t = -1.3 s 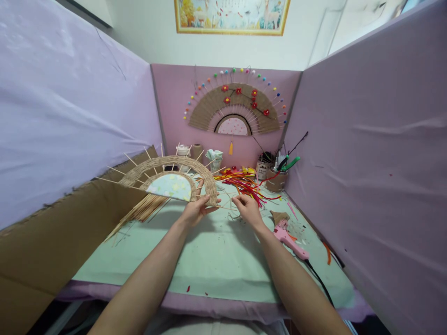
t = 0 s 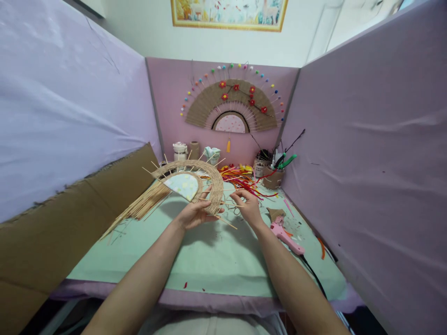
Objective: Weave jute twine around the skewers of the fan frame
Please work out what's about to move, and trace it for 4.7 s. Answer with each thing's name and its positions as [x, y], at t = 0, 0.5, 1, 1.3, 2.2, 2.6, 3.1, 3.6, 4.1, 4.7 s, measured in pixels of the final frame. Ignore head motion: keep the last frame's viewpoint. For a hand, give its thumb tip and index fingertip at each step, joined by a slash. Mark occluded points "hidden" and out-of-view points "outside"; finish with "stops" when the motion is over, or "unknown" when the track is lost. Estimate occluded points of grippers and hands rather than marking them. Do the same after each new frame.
woven jute fan frame with skewers: [190, 180] [186, 178] [188, 176] [193, 176] [197, 178] [199, 179] [198, 179] [200, 185] [208, 189] [209, 196]
loose strand of jute twine: [234, 207] [235, 207] [237, 206] [237, 206] [239, 207] [240, 205] [247, 205] [250, 208] stops
left hand: [212, 203]/[211, 185] [211, 202]/[211, 185] [213, 206]/[213, 187] [212, 209]/[215, 189] [210, 212]/[216, 192] [209, 213]/[217, 193] [199, 220]/[212, 200] [188, 225]/[211, 206] [192, 231]/[218, 214] [195, 194]/[206, 190]
right hand: [232, 194]/[232, 198] [233, 194]/[234, 198] [234, 194]/[237, 199] [236, 193]/[238, 197] [235, 194]/[237, 197] [236, 193]/[241, 198] [246, 191]/[248, 190] [251, 196]/[251, 193] [247, 191]/[244, 188] [247, 188]/[242, 189]

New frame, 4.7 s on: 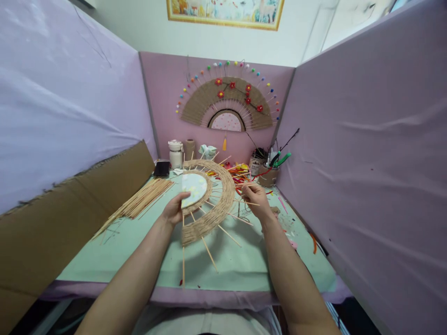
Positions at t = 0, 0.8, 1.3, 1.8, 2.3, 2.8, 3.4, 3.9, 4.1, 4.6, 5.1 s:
woven jute fan frame with skewers: [205, 194] [187, 200] [187, 202] [192, 207] [193, 208] [194, 210] [196, 215] [197, 216] [197, 218] [203, 227] [203, 230]
loose strand of jute twine: [244, 206] [238, 212] [240, 206] [239, 205] [242, 206] [243, 203] [246, 201] [245, 204] [244, 206] [239, 197] [245, 196]
left hand: [191, 192]/[202, 188] [174, 199]/[181, 191] [172, 202]/[182, 194] [175, 207]/[187, 201] [177, 207]/[182, 206] [178, 209]/[184, 207] [179, 213]/[189, 208] [179, 215]/[186, 212] [178, 215]/[186, 212] [184, 223]/[193, 221] [185, 226]/[194, 223]
right hand: [243, 185]/[238, 187] [226, 201]/[231, 204] [234, 191]/[236, 195] [231, 192]/[232, 195] [238, 188]/[239, 191] [245, 184]/[245, 185] [247, 184]/[245, 185] [246, 185]/[246, 188] [246, 186]/[246, 190] [231, 192]/[232, 196] [246, 182]/[246, 186]

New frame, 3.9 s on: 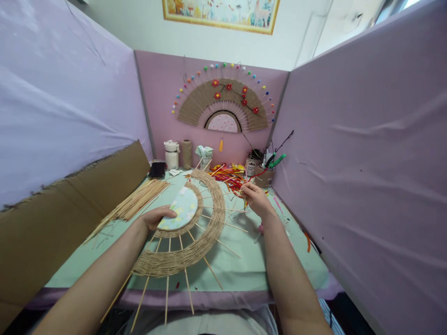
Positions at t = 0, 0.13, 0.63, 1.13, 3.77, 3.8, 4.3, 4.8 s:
woven jute fan frame with skewers: [193, 218] [193, 219] [200, 229] [199, 232] [170, 206] [175, 207] [194, 228] [201, 227]
loose strand of jute twine: [242, 205] [240, 207] [235, 198] [241, 196] [209, 183] stops
left hand: [175, 217]/[182, 214] [174, 217]/[182, 214] [180, 226]/[189, 222] [181, 228]/[190, 224] [160, 200]/[167, 201] [163, 201]/[171, 202] [182, 218]/[191, 215] [190, 218]/[197, 217]
right hand: [242, 186]/[243, 189] [242, 187]/[242, 191] [227, 193]/[229, 197] [243, 183]/[243, 187] [230, 182]/[231, 181] [230, 181]/[231, 180] [225, 182]/[223, 187] unknown

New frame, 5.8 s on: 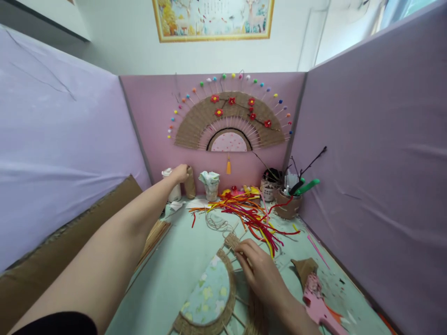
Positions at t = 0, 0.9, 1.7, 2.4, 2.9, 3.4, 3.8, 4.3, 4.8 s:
woven jute fan frame with skewers: [227, 300] [218, 309] stops
spool of jute twine: [189, 182] [214, 207] [220, 203] [167, 243] [185, 293] outside outside outside outside
loose strand of jute twine: [219, 223] [219, 223] [238, 236] [228, 230] [221, 255] [232, 246] [229, 254] [231, 240] [233, 237]
left hand: [188, 175]/[190, 171] [201, 204]/[202, 210] [192, 201]/[190, 207] [149, 235]/[145, 241] [151, 258]/[151, 259] [199, 297]/[208, 310] [159, 315]/[164, 321] [116, 312]/[123, 307] [61, 324]/[59, 333]

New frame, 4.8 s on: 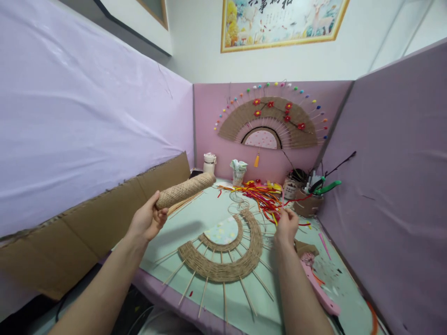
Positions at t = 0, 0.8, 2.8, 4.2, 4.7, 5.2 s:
spool of jute twine: [186, 190] [205, 208] [235, 240] [195, 205] [213, 202] [243, 245]
loose strand of jute twine: [247, 206] [249, 208] [245, 211] [260, 219] [245, 216] [250, 215]
left hand: [161, 195]/[161, 197] [181, 206]/[182, 206] [205, 219]/[208, 226] [173, 202]/[175, 206] [184, 209]/[184, 212] [207, 223]/[212, 233]
right hand: [284, 207]/[286, 208] [261, 204]/[257, 206] [235, 225]/[236, 227] [297, 210]/[314, 208] [247, 213]/[254, 201] unknown

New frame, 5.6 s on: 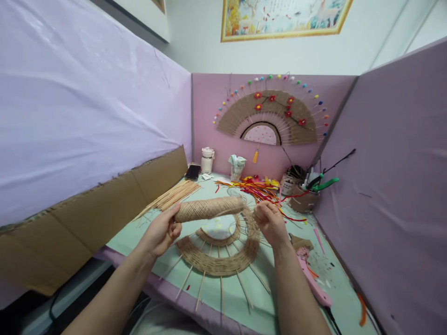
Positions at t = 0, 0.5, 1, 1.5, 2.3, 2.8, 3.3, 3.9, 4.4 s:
spool of jute twine: [208, 208] [186, 202] [198, 202] [208, 213] [198, 206] [187, 196] [204, 212] [239, 275] [213, 217]
loose strand of jute twine: [253, 210] [261, 218] [257, 218] [251, 208] [252, 214] [258, 219] [256, 220] [249, 215] [251, 218]
left hand: [182, 205]/[183, 210] [164, 200]/[164, 204] [171, 202]/[168, 206] [178, 205]/[178, 212] [170, 202]/[169, 207] [163, 200]/[162, 202] [175, 205]/[175, 210] [207, 230]/[211, 241] [186, 206]/[186, 212]
right hand: [260, 205]/[262, 209] [298, 208]/[298, 209] [276, 202]/[284, 195] [238, 220]/[235, 200] [263, 202]/[263, 207] [285, 205]/[286, 209] [281, 203]/[285, 204] [226, 229]/[214, 232] [253, 207]/[253, 215]

